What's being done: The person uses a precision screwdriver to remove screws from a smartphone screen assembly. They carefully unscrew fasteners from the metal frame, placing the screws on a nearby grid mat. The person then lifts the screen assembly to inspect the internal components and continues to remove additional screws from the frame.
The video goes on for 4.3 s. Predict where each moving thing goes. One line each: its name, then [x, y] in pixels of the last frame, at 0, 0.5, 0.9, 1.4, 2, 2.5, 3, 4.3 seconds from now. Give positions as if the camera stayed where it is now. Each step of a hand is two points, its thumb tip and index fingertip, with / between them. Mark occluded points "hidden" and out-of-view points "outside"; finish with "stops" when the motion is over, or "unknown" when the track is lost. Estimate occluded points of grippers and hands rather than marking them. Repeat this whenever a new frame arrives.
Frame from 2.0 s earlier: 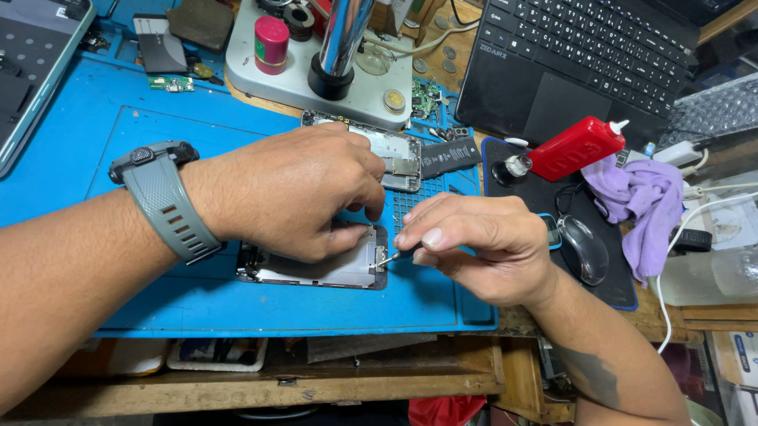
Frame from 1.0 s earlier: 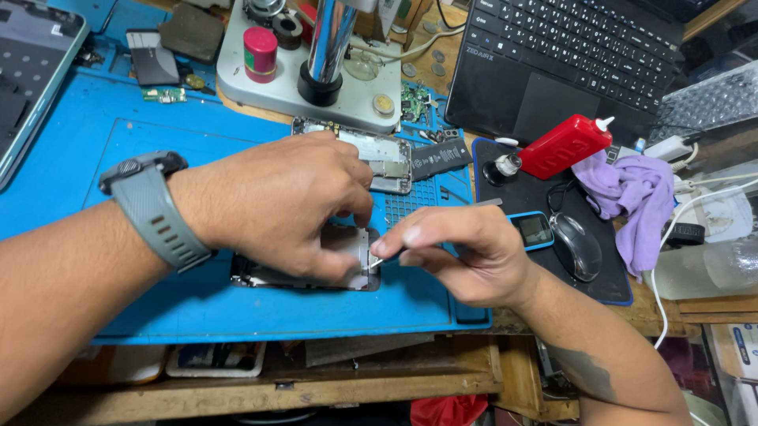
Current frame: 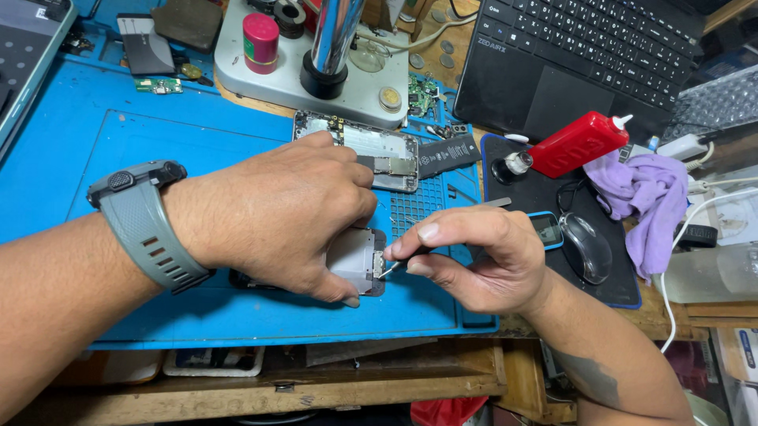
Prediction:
black precision screwdriver with yellow cap: [417, 252] [414, 255] [416, 254] [438, 235] [449, 221] [456, 211] [468, 196] [504, 150]
smartphone screen assembly with metal backplate: [326, 262] [326, 262] [326, 262] [326, 262] [326, 262] [326, 262] [326, 262] [400, 181]
small home button with flex cable: hidden hidden hidden [380, 263] [380, 263] [380, 263] [380, 263] [429, 121]
left hand: [349, 301]/[347, 230] [347, 303]/[346, 233] [345, 302]/[345, 233] [354, 306]/[356, 230] [368, 314]/[357, 277] [368, 254]/[352, 232] [353, 264]/[352, 211] [401, 167]/[408, 132]
right hand: [413, 265]/[429, 233] [411, 268]/[427, 239] [412, 267]/[427, 239] [438, 243]/[463, 201] [448, 231]/[478, 186] [453, 219]/[486, 177] [459, 207]/[494, 159] [497, 162]/[515, 102]

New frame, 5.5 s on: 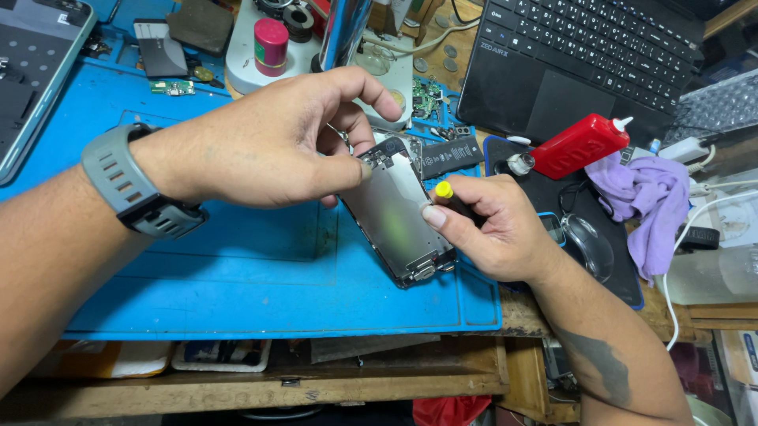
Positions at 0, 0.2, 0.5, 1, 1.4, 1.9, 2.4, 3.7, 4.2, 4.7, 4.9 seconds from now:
black precision screwdriver with yellow cap: [457, 205] [455, 206] [454, 208] [453, 221] [458, 204] [458, 203] [466, 197] [475, 189] [492, 157] [494, 158] [478, 185]
smartphone screen assembly with metal backplate: [396, 213] [394, 215] [393, 219] [395, 241] [397, 221] [397, 220] [401, 215] [411, 207] [430, 172] [430, 171] [415, 207]
small home button with flex cable: [372, 160] [370, 165] [369, 171] [348, 202] [361, 179] [362, 184] [369, 176] [371, 161] [350, 192] stops
left hand: [360, 176]/[397, 119] [354, 182]/[399, 124] [359, 185]/[405, 131] [355, 271]/[397, 174] [349, 208]/[391, 152] [349, 215]/[396, 165] [366, 208]/[396, 169] [356, 179]/[355, 174] [331, 147]/[336, 144] [348, 181]/[357, 152] [354, 173]/[383, 133]
right hand: [432, 214]/[432, 221] [431, 216]/[428, 221] [430, 218]/[428, 223] [428, 233]/[432, 239] [434, 218]/[434, 221] [432, 215]/[430, 217] [440, 207]/[432, 214] [450, 199]/[443, 208] [469, 166]/[460, 179] [471, 167]/[460, 182] [454, 197]/[446, 207]

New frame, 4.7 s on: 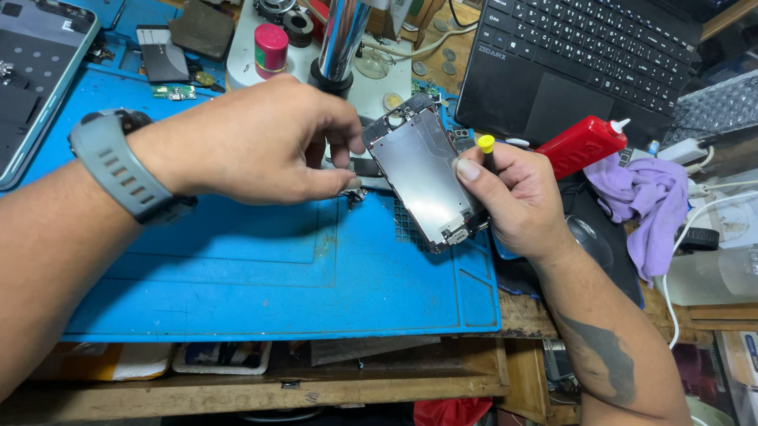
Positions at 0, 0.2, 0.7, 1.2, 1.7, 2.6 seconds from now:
black precision screwdriver with yellow cap: [489, 159] [474, 185] [449, 200] [472, 160] [461, 172] [353, 213]
smartphone screen assembly with metal backplate: [426, 173] [412, 208] [362, 255] [365, 261] stops
left hand: [345, 183]/[353, 154] [350, 175]/[378, 136] [345, 288]/[345, 214] [370, 299]/[365, 228] [316, 180]/[320, 146] [295, 235]/[306, 158]
right hand: [466, 168]/[456, 183] [450, 198]/[442, 208] [424, 210]/[416, 204] [474, 170]/[469, 154] [460, 183]/[480, 151] [364, 217]/[371, 181]

